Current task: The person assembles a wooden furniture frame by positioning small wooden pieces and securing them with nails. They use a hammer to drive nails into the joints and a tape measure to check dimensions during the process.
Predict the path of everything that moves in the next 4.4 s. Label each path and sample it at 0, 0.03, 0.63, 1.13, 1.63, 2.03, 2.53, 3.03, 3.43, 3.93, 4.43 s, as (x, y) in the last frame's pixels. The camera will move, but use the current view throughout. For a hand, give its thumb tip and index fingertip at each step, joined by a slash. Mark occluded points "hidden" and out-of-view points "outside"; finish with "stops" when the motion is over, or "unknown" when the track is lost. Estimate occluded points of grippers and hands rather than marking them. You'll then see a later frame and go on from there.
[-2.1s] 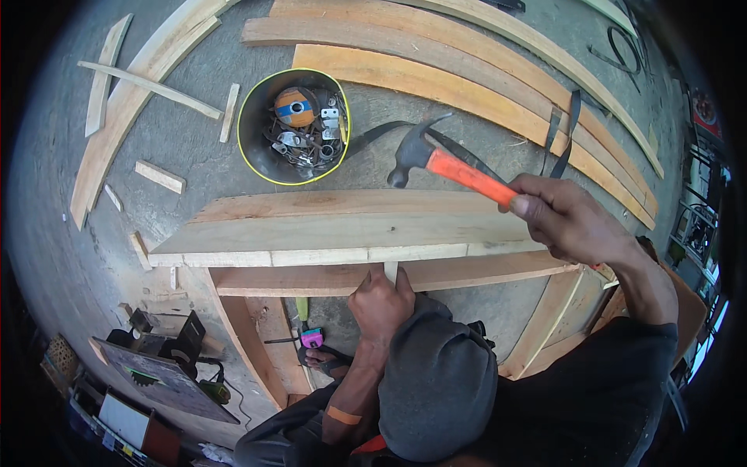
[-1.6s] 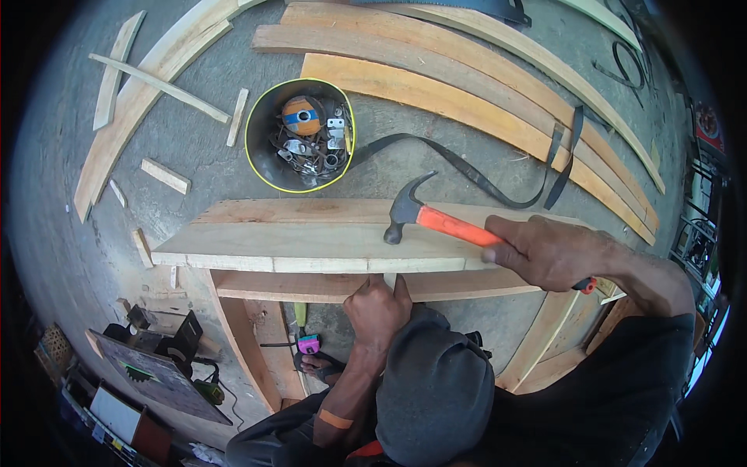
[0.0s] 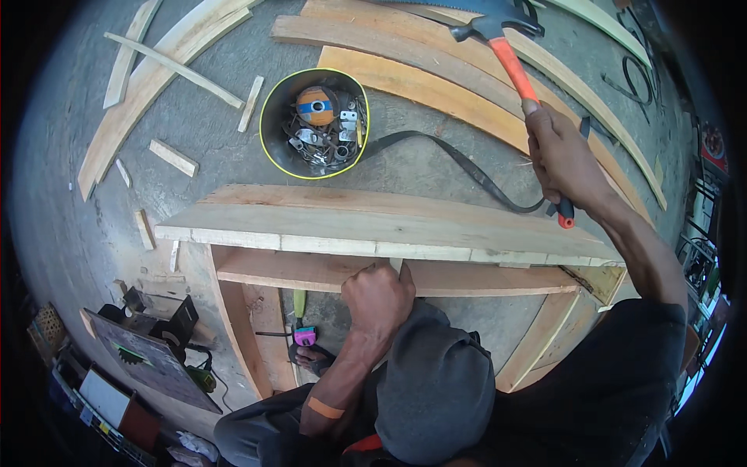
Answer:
claw hammer with orange handle: (525, 93) (485, 144) (467, 217) (473, 197) (493, 127) (467, 197) (532, 167) (540, 195) (432, 319) (541, 200) (542, 180)
left hand: (403, 258)/(385, 269) (403, 259)/(385, 270) (399, 266)/(394, 270) (407, 258)/(395, 263) (405, 265)/(397, 264) (403, 255)/(391, 258) (403, 256)/(383, 254) (363, 269)/(356, 254) (371, 303)/(359, 281) (296, 271)/(283, 229) (299, 111)/(295, 117)
right hand: (504, 143)/(520, 176) (501, 170)/(517, 193) (496, 193)/(519, 221) (507, 138)/(531, 175) (501, 146)/(529, 177) (490, 193)/(514, 210) (523, 196)/(523, 205) (513, 258)/(514, 250) (439, 357)/(444, 338) (512, 238)/(506, 230) (517, 220)/(510, 212)

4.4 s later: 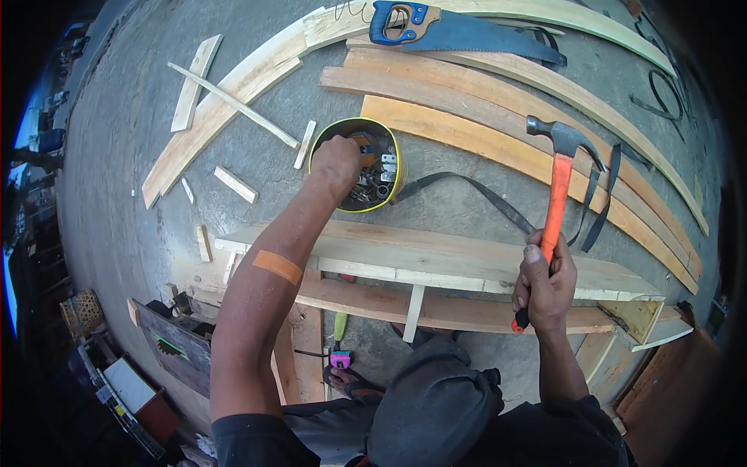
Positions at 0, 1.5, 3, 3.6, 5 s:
claw hammer with orange handle: (557, 208) (560, 205) (549, 206) (538, 207) (454, 321)
left hand: (347, 152)/(344, 157) (372, 182)/(367, 183) (437, 234)/(438, 229) (429, 222)/(431, 220) (420, 309)/(404, 300)
right hand: (532, 248)/(529, 242) (543, 241)/(538, 237) (533, 242)/(528, 235) (524, 248)/(519, 240) (453, 327)/(447, 342)

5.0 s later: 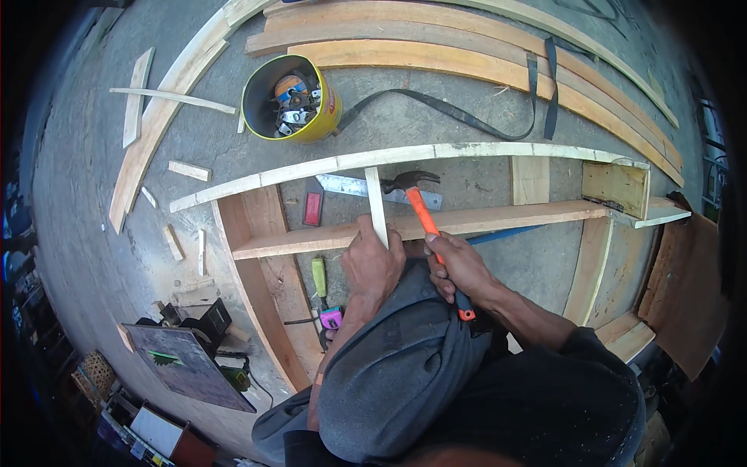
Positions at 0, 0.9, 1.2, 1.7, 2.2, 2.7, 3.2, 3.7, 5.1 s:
claw hammer with orange handle: (430, 228) (495, 220) (521, 118) (490, 101) (484, 105) (432, 81) (419, 73) (424, 91) (441, 94)
yellow bucket of hardware: (289, 99) (289, 99) (288, 104) (263, 99) stops
left hand: (391, 228)/(372, 224) (312, 173)/(321, 166) (322, 126)/(303, 122) (332, 90)/(330, 94) (369, 138)/(364, 143) (374, 147)/(364, 152) (380, 145)/(372, 149) (371, 146)/(362, 144) (396, 209)/(379, 192)
right hand: (430, 235)/(429, 254) (530, 250)/(532, 252) (535, 163)/(540, 171) (510, 140)/(517, 149) (506, 144)/(518, 153) (463, 102)/(451, 94) (440, 96)/(442, 98) (444, 100)/(445, 106) (455, 98)/(453, 108)

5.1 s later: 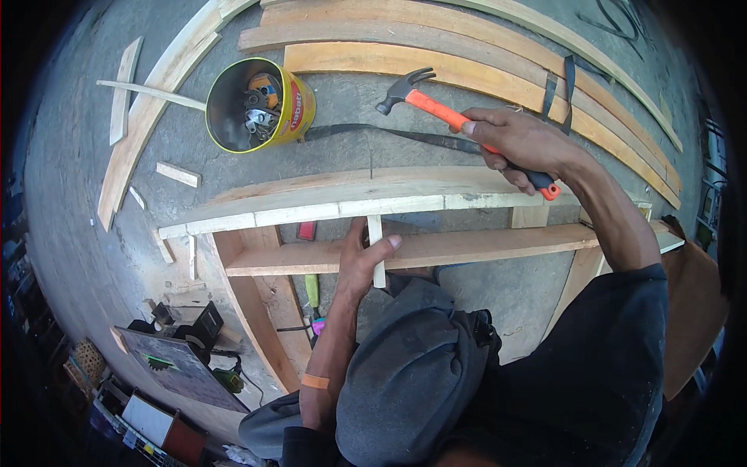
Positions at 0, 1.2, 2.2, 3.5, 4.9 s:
claw hammer with orange handle: (455, 120) (432, 124) outside outside outside
right hand: (472, 130)/(465, 135) (442, 126)/(439, 116) (449, 9)/(445, 20) (468, 14)/(471, 32) (472, 4)/(485, 34)

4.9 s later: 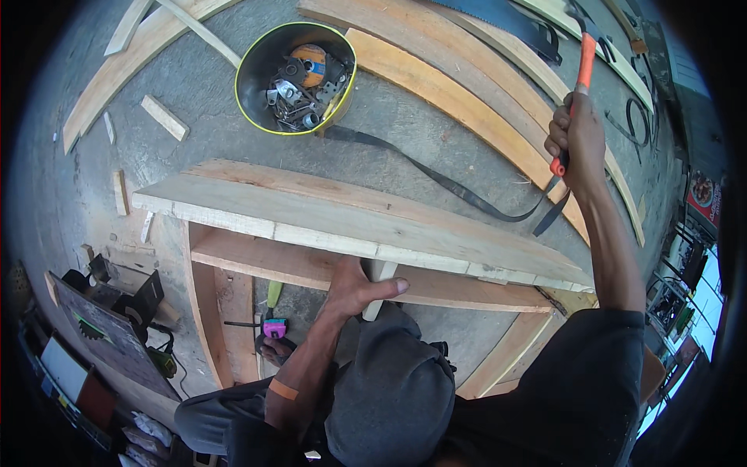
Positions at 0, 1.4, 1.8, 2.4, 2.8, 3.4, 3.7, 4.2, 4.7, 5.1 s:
claw hammer with orange handle: (582, 84) (461, 236) (501, 102) (477, 136) (467, 182) (498, 213) (587, 138) (477, 235) (521, 183) (543, 179)
left hand: (403, 284)/(385, 237) (402, 291)/(385, 243) (403, 287)/(384, 239) (403, 282)/(386, 237) (407, 270)/(385, 232) (384, 273)/(371, 241) (381, 277)/(365, 247) (380, 277)/(367, 262) (392, 274)/(368, 233) (357, 293)/(356, 257)
right hand: (554, 97)/(549, 126) (488, 212)/(501, 219) (506, 146)/(511, 172) (486, 179)/(495, 192) (479, 202)/(494, 222) (538, 226)/(546, 243) (591, 185)/(579, 197) (495, 259)/(512, 260) (502, 208)/(498, 214) (523, 187)/(517, 192)

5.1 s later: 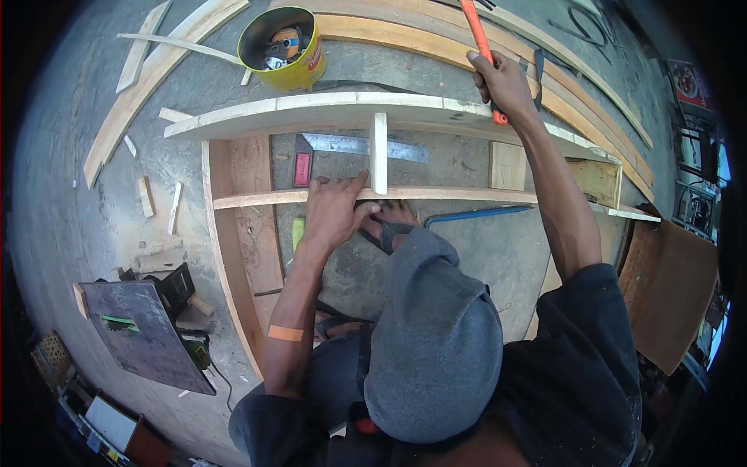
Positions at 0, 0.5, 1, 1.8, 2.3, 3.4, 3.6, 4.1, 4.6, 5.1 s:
claw hammer with orange handle: (481, 41) (487, 40) (478, 39) (532, 99) (443, 209) (448, 180) stops
pink tape measure: (305, 289) (305, 289) (305, 289) (305, 289) (305, 289) (305, 289) (308, 281) (291, 268) (178, 197) (191, 202)
left hand: (376, 210)/(365, 176) (380, 194)/(367, 174) (388, 183)/(367, 177) (380, 190)/(366, 181) (380, 194)/(372, 176) (259, 292)/(253, 277) (317, 289)/(304, 273) (302, 272)/(285, 235) (196, 196)/(197, 196) (214, 198)/(212, 196)
right hand: (471, 55)/(475, 70) (475, 47)/(481, 67) (468, 50)/(475, 69) (502, 141)/(502, 140) (449, 216)/(446, 235) (489, 151)/(494, 141) (439, 184)/(440, 177) (299, 266)/(298, 247) (394, 189)/(393, 176) (356, 186)/(353, 172)

